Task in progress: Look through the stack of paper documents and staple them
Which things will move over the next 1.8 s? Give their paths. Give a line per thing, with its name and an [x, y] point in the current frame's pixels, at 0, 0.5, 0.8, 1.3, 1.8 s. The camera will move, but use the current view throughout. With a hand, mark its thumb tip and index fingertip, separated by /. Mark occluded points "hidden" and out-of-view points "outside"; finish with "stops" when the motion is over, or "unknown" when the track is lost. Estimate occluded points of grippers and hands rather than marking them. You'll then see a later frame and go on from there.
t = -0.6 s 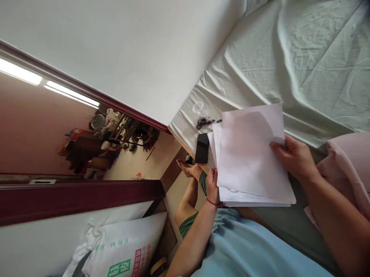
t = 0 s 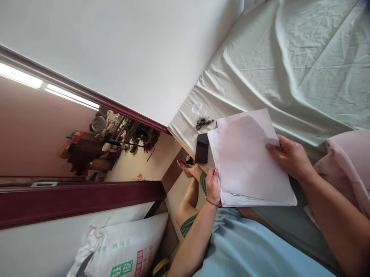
white paper sheet: [251, 156] [251, 160] [251, 161] [250, 159] [257, 150]
right hand: [268, 146]/[266, 145] [267, 147]/[263, 145] [267, 147]/[263, 145] [267, 147]/[267, 148] [281, 138]/[290, 147]

